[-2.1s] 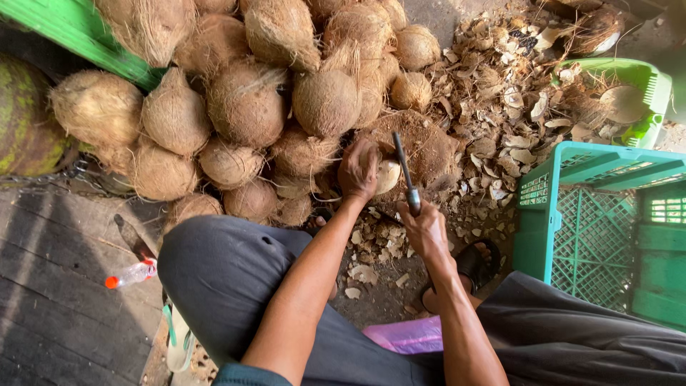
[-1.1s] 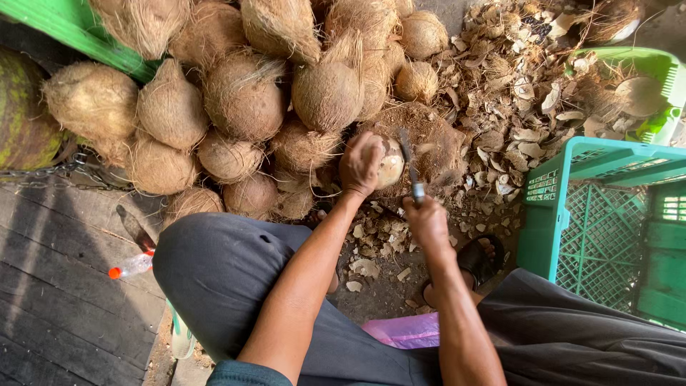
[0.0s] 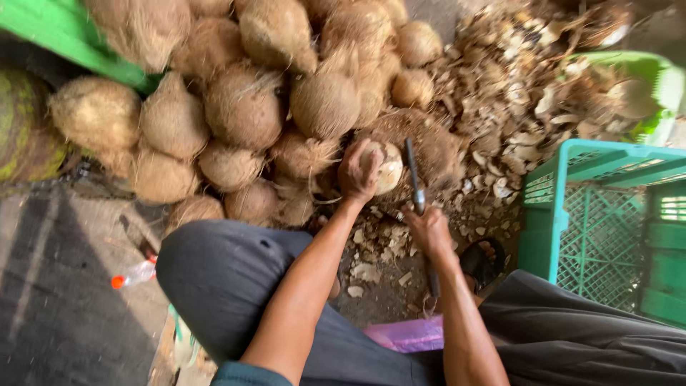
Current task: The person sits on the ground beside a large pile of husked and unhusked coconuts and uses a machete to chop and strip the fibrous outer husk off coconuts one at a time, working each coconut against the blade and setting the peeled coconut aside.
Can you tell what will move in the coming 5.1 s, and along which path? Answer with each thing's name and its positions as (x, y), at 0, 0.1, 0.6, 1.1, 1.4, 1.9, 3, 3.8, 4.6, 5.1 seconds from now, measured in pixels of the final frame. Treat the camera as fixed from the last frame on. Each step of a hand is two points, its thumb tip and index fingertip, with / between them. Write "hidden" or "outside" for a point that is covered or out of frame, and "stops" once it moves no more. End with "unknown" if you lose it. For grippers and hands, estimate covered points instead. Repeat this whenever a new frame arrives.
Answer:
machete: (418, 193) (424, 188) (418, 188) (424, 187) (411, 204) (409, 202) (436, 192) (413, 206) (425, 190) (424, 191)
left hand: (374, 156)/(364, 142) (372, 155)/(362, 143) (376, 155)/(362, 138) (373, 152)/(360, 135) (368, 153)/(354, 147) (368, 151)/(357, 144) (391, 169)/(367, 145) (372, 141)/(354, 141) (378, 147)/(360, 153) (387, 153)/(362, 150)
right hand: (408, 212)/(413, 227) (408, 203)/(414, 219) (406, 203)/(411, 216) (409, 204)/(408, 213) (396, 214)/(401, 229) (396, 215)/(405, 232) (419, 201)/(430, 206) (401, 216)/(406, 227) (410, 204)/(414, 214) (411, 207)/(417, 222)

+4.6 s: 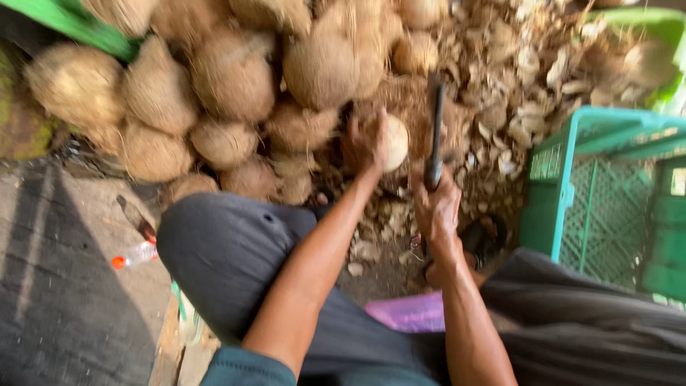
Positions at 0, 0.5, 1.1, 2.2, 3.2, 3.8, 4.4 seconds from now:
machete: (434, 159) (433, 160) (422, 167) (445, 154) (418, 169) (410, 174) (436, 157)
right hand: (418, 174)/(421, 184) (418, 178)/(423, 193) (410, 186)/(414, 194) (421, 169)/(424, 183) (410, 181)/(414, 197) (401, 183)/(405, 197) (414, 172)/(416, 189)

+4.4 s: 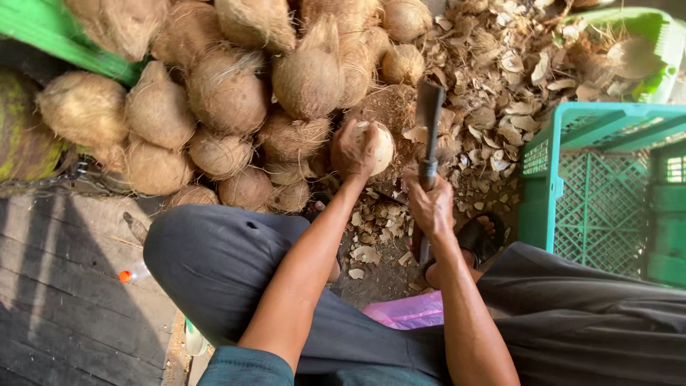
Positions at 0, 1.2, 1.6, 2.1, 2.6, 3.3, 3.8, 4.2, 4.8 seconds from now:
machete: (429, 159) (412, 173) (407, 167) (406, 174) (417, 166) (408, 169) (407, 176) (427, 158) (406, 178)
brown fibrous coconut with pointed tuft: (308, 78) (308, 78) (308, 78) (308, 78) (308, 78) (308, 78) (308, 78) (308, 78) (327, 95)
left hand: (375, 121)/(358, 120) (366, 126)/(368, 138) (368, 124)/(367, 139) (364, 123)/(369, 132) (367, 125)/(363, 131) (366, 125)/(364, 130) (369, 127)/(369, 140) (368, 121)/(374, 136) (352, 125)/(359, 124)
right hand: (409, 174)/(411, 191) (397, 180)/(410, 199) (394, 182)/(401, 198) (398, 190)/(402, 202) (412, 173)/(406, 184) (396, 189)/(402, 202) (396, 194)/(407, 205) (402, 178)/(408, 192) (391, 194)/(400, 202)

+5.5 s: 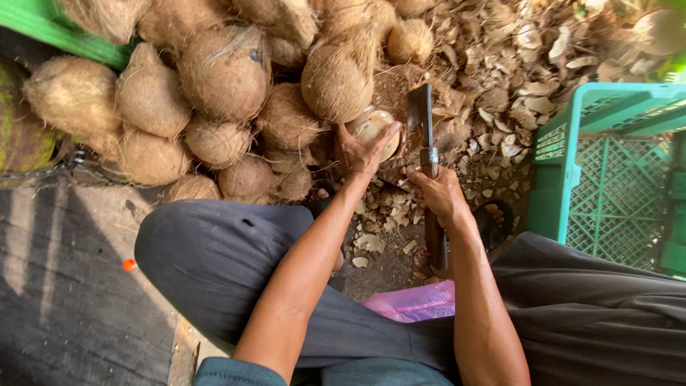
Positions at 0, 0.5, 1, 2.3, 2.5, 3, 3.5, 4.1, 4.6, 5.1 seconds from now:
pale peeled coconut: (375, 135) (389, 129) (392, 129) (394, 127) (392, 127) (391, 129) (394, 129) (389, 129) (384, 132) (389, 135)
left hand: (392, 128)/(346, 103) (409, 157)/(377, 96) (407, 172)/(383, 93) (398, 156)/(381, 92) (395, 156)/(383, 91) (397, 158)/(383, 95) (400, 161)/(383, 97) (396, 164)/(378, 97) (394, 159)/(377, 98) (395, 169)/(373, 107)
right hand: (409, 171)/(419, 184) (419, 169)/(427, 186) (415, 175)/(426, 189) (416, 171)/(421, 188) (418, 176)/(423, 194) (419, 177)/(426, 186) (419, 178)/(419, 186) (418, 174)/(423, 187) (416, 174)/(420, 186) (423, 168)/(436, 188)

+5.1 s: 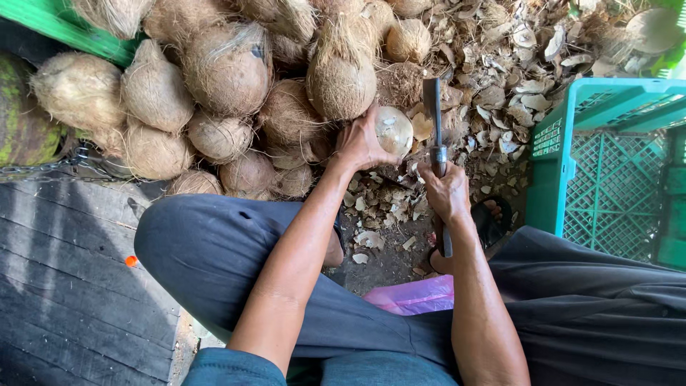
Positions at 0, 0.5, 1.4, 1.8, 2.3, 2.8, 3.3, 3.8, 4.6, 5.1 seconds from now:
machete: (437, 148) (438, 147) (421, 164) (434, 149) (451, 148) (453, 148) (429, 162) (431, 166) (426, 163) (449, 154)
left hand: (394, 166)/(372, 106) (385, 176)/(376, 106) (395, 169)/(373, 102) (402, 169)/(379, 100) (396, 169)/(379, 102) (398, 169)/(377, 100) (395, 171)/(380, 106) (405, 159)/(388, 107) (404, 158)/(378, 105) (406, 173)/(395, 112)
right hand: (422, 164)/(434, 184) (422, 160)/(432, 180) (413, 176)/(418, 192) (419, 170)/(427, 188) (428, 166)/(431, 180) (432, 161)/(440, 181) (415, 174)/(426, 194) (417, 178)/(424, 195) (419, 179)/(423, 192) (429, 166)/(436, 182)

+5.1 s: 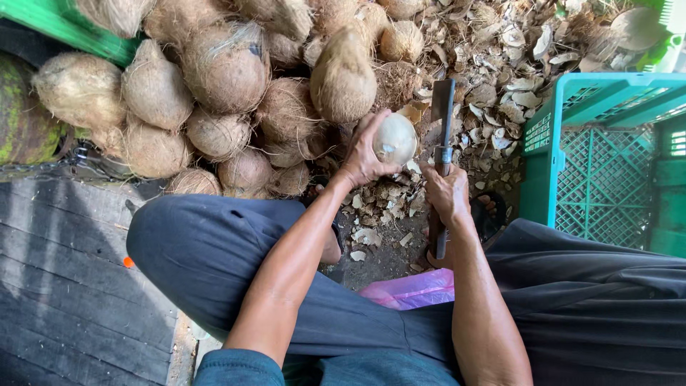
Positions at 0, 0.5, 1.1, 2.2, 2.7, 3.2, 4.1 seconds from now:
machete: (443, 150) (473, 143) (453, 140) (476, 126) (441, 136) (455, 114) (417, 147)
pale peeled coconut: (391, 140) (423, 134) (385, 89) (360, 82) (366, 111) (388, 111) (386, 125)
left hand: (401, 170)/(389, 110) (431, 167)/(415, 102) (396, 117)/(367, 63) (376, 96)/(336, 52) (355, 120)/(358, 81) (403, 139)/(374, 78) (401, 154)/(376, 100)
right hand: (423, 162)/(431, 178) (449, 154)/(454, 170) (429, 154)/(436, 167) (444, 142)/(449, 141) (423, 152)/(427, 157) (438, 131)/(448, 138) (406, 158)/(417, 165)

